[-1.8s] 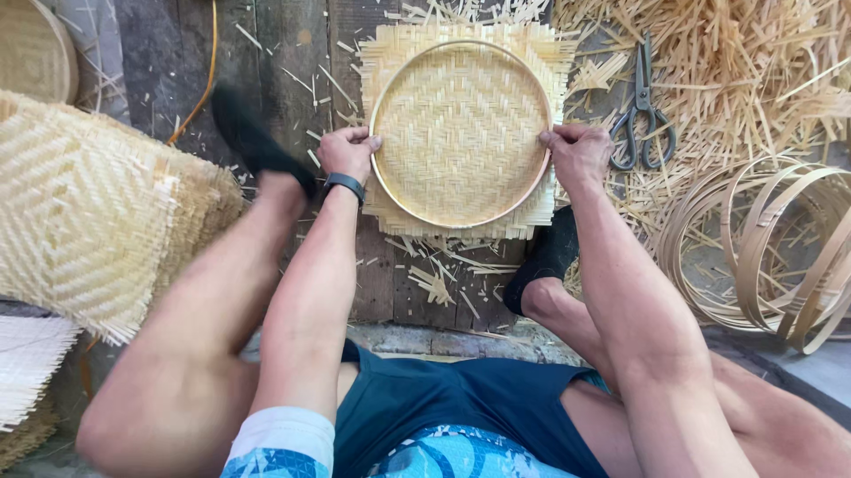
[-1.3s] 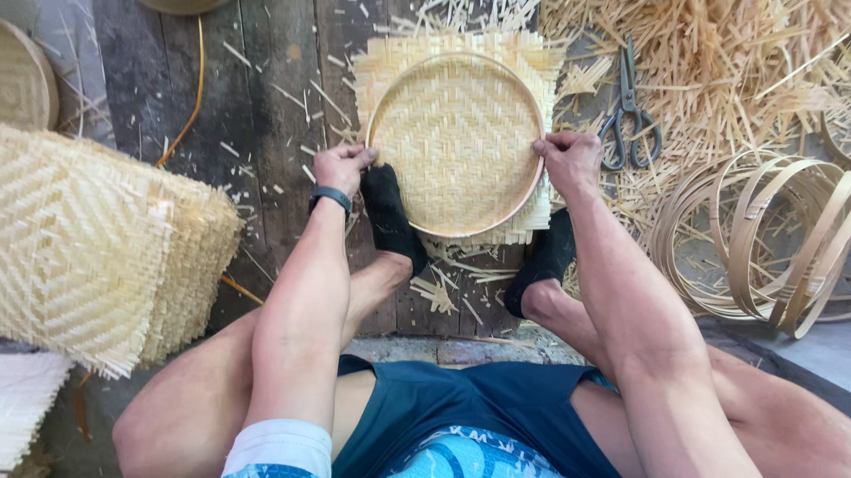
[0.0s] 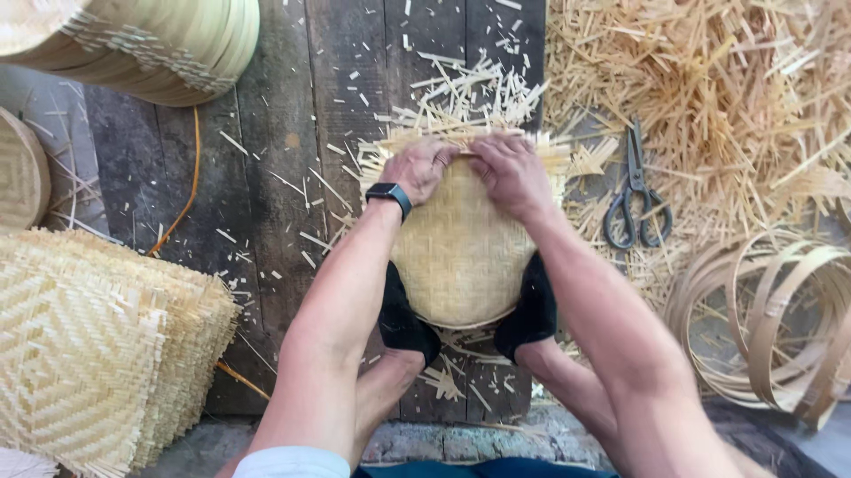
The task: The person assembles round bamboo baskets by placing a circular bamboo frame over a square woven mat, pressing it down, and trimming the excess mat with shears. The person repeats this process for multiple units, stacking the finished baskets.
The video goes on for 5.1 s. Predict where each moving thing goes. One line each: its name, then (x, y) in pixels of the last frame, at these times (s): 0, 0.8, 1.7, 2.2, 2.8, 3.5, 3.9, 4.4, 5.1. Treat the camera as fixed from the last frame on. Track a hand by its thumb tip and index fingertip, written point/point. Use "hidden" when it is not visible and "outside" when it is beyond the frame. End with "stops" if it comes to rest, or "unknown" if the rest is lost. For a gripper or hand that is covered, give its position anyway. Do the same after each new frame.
woven bamboo mat: (461, 232) (458, 247) (450, 230) (452, 225) (459, 267) (439, 260) stops
bamboo hoop: (461, 238) (457, 249) (450, 233) (452, 225) (458, 265) (438, 260) stops
round wooden mold: hidden hidden hidden hidden (462, 266) (439, 261) stops
metal shears: (636, 193) (636, 193) (636, 193) (636, 193) (622, 197) (583, 217) (582, 281) (544, 243) (541, 229)
left hand: (456, 148)/(452, 151) (419, 155)/(409, 166) (337, 221)/(334, 218) (313, 227)/(347, 217) (427, 234)/(377, 223) (492, 258)/(448, 218) (497, 271)/(457, 221) (499, 278)/(462, 225) (472, 308)/(484, 246)
right hand: (474, 167)/(480, 144) (514, 163)/(512, 187) (618, 278)/(631, 291) (586, 220)/(548, 225) (596, 244)/(612, 235) (573, 258)/(601, 241) (570, 301)/(588, 293) (550, 255)/(575, 244) (556, 240)/(575, 230)

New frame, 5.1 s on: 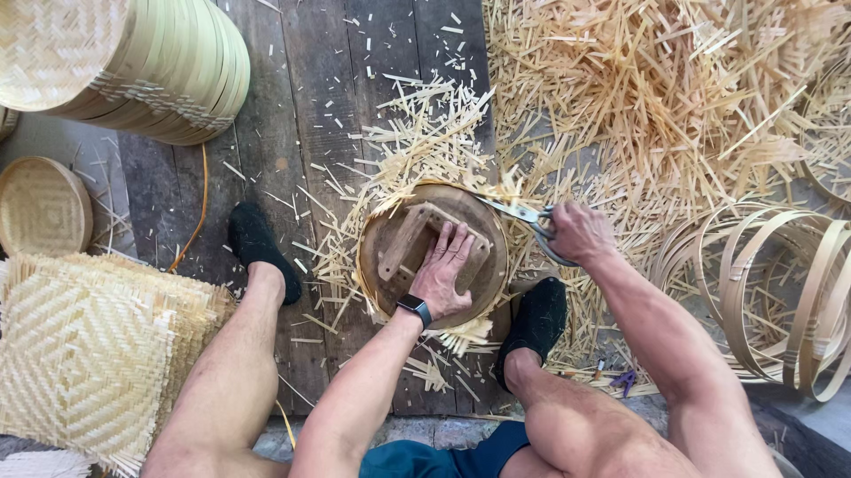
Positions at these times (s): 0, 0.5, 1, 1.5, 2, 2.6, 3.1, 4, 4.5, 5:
metal shears: (529, 218) (528, 223) (525, 218) (517, 222) (511, 220) (514, 214) (517, 212) (502, 213) stops
left hand: (470, 294)/(472, 231) (475, 273)/(435, 229) (482, 286)/(444, 235) (468, 308)/(450, 248) (446, 321)/(451, 260) (475, 249)/(410, 223) (474, 279)/(437, 223) (454, 308)/(456, 240) (474, 269)/(421, 236) (464, 294)/(434, 237)
right hand: (543, 226)/(563, 217) (545, 232)/(564, 219) (543, 233)/(555, 218) (530, 228)/(547, 215) (525, 231)/(544, 211) (523, 230)/(549, 206) (529, 231)/(558, 207) (508, 223)/(528, 199) (506, 231)/(525, 204) (512, 227)/(536, 209)

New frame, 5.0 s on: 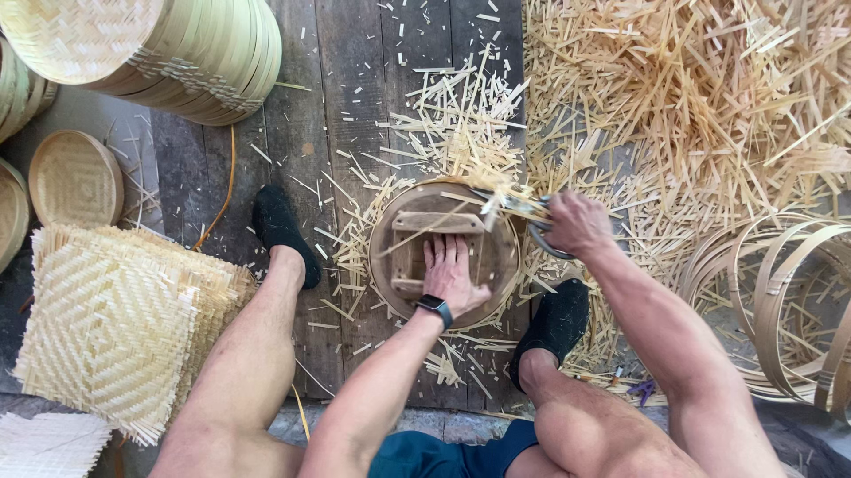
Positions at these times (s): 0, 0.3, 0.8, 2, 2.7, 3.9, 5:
woven bamboo mat: (444, 252) (447, 255) (447, 258) (451, 266) (464, 245) (409, 203) (445, 219)
bamboo hoop: (444, 252) (447, 255) (447, 258) (451, 266) (464, 245) (409, 203) (445, 219)
round wooden mold: (444, 252) (447, 255) (447, 258) (457, 269) (463, 244) (549, 263) hidden
metal shears: (524, 211) (514, 209) (517, 207) (621, 199) stops
left hand: (483, 287)/(456, 229) (483, 300)/(465, 239) (461, 316)/(468, 255) (477, 194)/(469, 193) (408, 282)/(395, 276) (338, 223)/(355, 222) (518, 275)/(519, 245)
right hand: (536, 223)/(562, 206) (528, 224)/(551, 195) (531, 222)/(554, 199) (520, 260)/(526, 265) (536, 262)/(538, 255) (631, 233)/(573, 210) (555, 273)/(552, 275)

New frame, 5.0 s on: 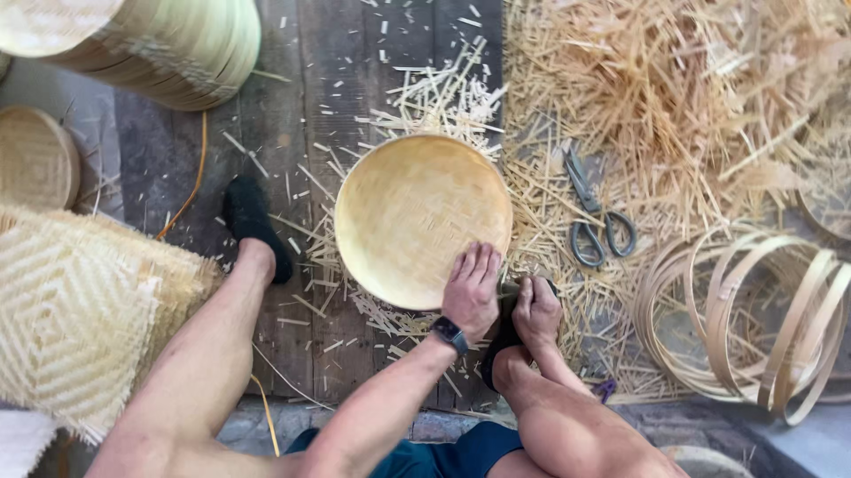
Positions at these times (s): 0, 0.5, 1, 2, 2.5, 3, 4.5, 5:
woven bamboo mat: (423, 220) outside outside hidden hidden hidden hidden hidden
bamboo hoop: (423, 220) outside outside hidden hidden hidden hidden hidden
woven bamboo mat: (69, 319) (69, 319) (69, 319) (99, 287) (105, 289) outside (481, 229) (448, 218)
left hand: (493, 278)/(495, 249) (173, 49)/(201, 33) outside/(123, 4) (178, 327)/(144, 316) (171, 329)/(156, 327) (3, 303)/outside (462, 293)/(462, 292) (375, 230)/(362, 221)
right hand: (528, 278)/(525, 280) (531, 275)/(524, 275) (532, 272)/(529, 274) (545, 260)/(547, 262) (550, 256)/(549, 259) (542, 251)/(537, 253) (451, 270)/(445, 231) (445, 268)/(443, 227)

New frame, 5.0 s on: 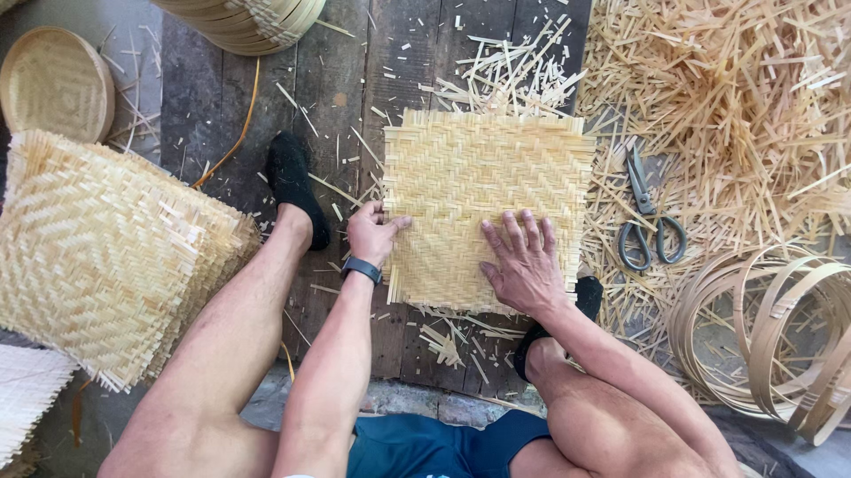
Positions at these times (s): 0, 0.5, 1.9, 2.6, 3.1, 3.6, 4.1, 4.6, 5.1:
woven bamboo mat: (485, 212) (476, 212) (454, 190) (463, 202) (483, 203) stops
bamboo hoop: hidden hidden outside outside (632, 176) (547, 229) (545, 202) (480, 210) (485, 209)
left hand: (407, 217)/(394, 206) (402, 221)/(378, 203) (389, 180)/(361, 161) (426, 182)/(397, 156) (464, 140)/(494, 141) (415, 165)/(417, 196) (409, 178)/(412, 208) (400, 201)/(392, 187) (406, 205)/(403, 193)
right hand: (482, 266)/(485, 223) (802, 350)/outside (832, 366)/(848, 365) outside (646, 330)/(661, 298) (711, 170)/(704, 215) (706, 200)/(679, 230) (563, 217)/(574, 212) (567, 216)/(573, 206)

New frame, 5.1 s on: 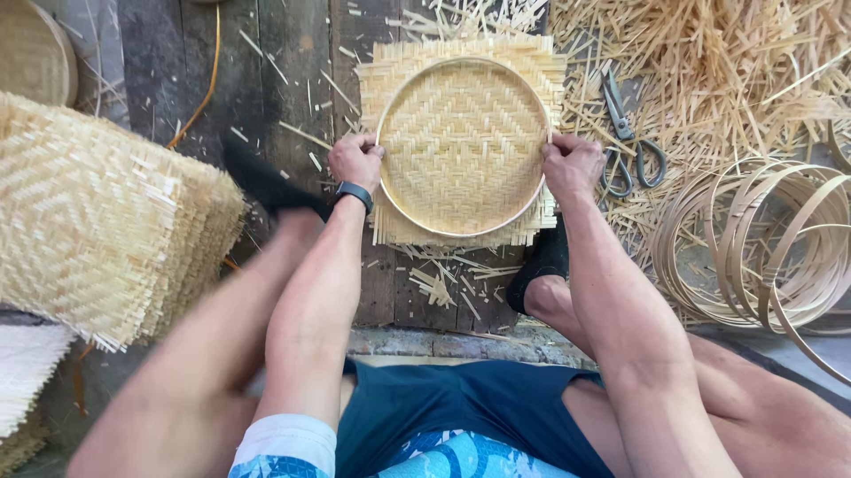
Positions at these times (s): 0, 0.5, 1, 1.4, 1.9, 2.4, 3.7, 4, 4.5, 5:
woven bamboo mat: (461, 141) (461, 141) (461, 141) (461, 138) (462, 142) (461, 157) (455, 156) stops
left hand: (380, 148)/(375, 135) (386, 150)/(378, 139) (385, 148)/(379, 139) (457, 76)/(449, 49) (448, 61)/(449, 54) (454, 72)/(454, 70) (451, 53)/(434, 72) (452, 56)/(432, 80) (442, 55)/(433, 60) (372, 96)/(387, 140)
right hand: (547, 147)/(552, 137) (548, 146)/(558, 137) (551, 145)/(559, 139) (424, 231)/(425, 170) (437, 211)/(427, 180) (476, 102)/(483, 67) (527, 85)/(518, 118) (500, 63)/(502, 92) unknown

